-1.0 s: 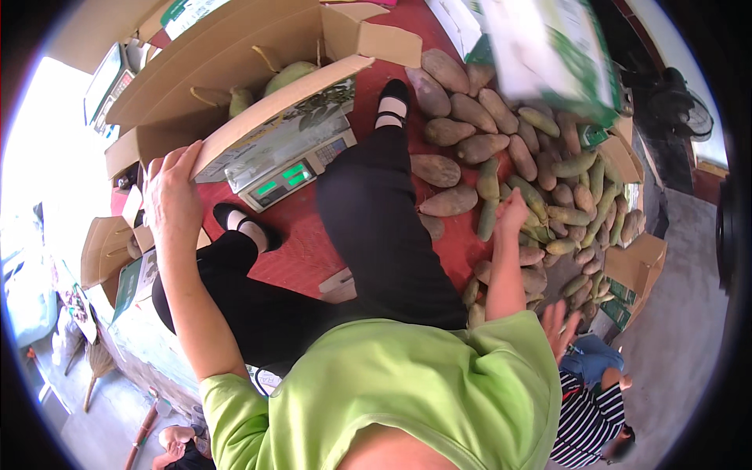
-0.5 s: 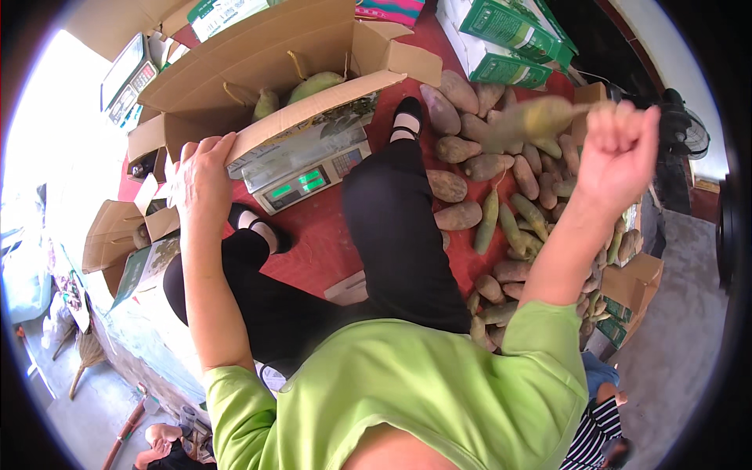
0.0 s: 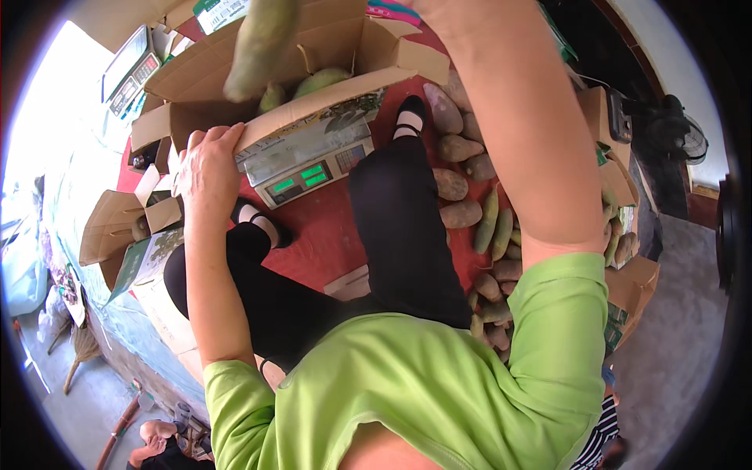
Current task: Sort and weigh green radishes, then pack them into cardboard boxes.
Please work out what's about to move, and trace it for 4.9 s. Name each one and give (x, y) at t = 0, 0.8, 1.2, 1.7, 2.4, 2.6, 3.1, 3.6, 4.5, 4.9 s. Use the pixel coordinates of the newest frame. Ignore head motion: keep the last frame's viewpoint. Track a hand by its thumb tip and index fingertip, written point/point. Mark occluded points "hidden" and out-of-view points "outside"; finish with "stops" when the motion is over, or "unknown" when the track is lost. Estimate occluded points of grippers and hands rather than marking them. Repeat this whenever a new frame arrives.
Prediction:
large brownish radish: (461, 215) (461, 215) (459, 210) (467, 215) (491, 108) (511, 29) (293, 90) stops
short yellow-green radish: hidden hidden hidden hidden (479, 212) (479, 212) (479, 212) (473, 206) (467, 223) (501, 136)
open cardboard box with yellow handles: (282, 85) (287, 95) (292, 94) (286, 90) (280, 93) stops

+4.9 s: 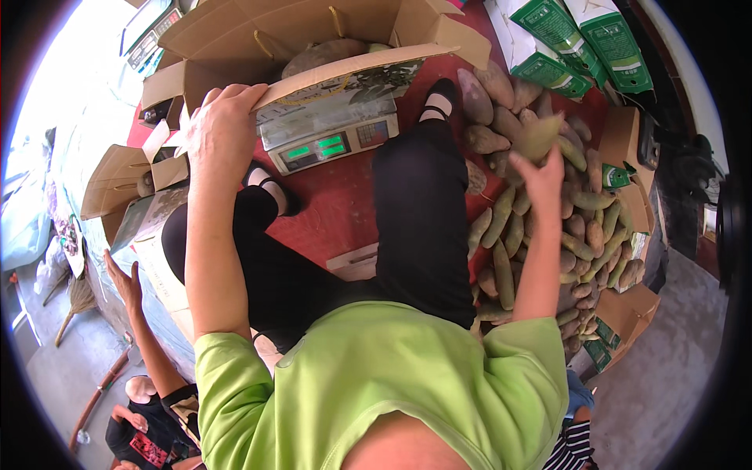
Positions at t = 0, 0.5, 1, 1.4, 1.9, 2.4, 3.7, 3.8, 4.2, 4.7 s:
short yellow-green radish: (537, 139) (463, 84) (385, 45) stops
long pale green radish: (478, 230) (478, 230) (478, 230) (478, 230) (480, 238) (481, 237) (295, 46) stops
open cardboard box with yellow handles: (311, 59) (309, 60) (306, 67) (311, 67) (321, 59) (342, 58) (309, 72) (308, 72) (308, 75) (309, 67)
left hand: (248, 106)/(260, 85) (248, 101)/(261, 82) (252, 99)/(258, 79) (253, 101)/(253, 77) (247, 101)/(251, 78) (251, 100)/(257, 79) (253, 100)/(255, 77) (254, 100)/(255, 76) (254, 101)/(253, 77) (241, 103)/(240, 77)
right hand: (514, 155)/(535, 129) outside (484, 193)/(488, 188) (473, 231)/(476, 227) (468, 243)/(477, 239) (455, 247)/(471, 246) (445, 26)/outside (465, 42)/(477, 20) (500, 100)/(502, 94) (475, 162)/(476, 156)

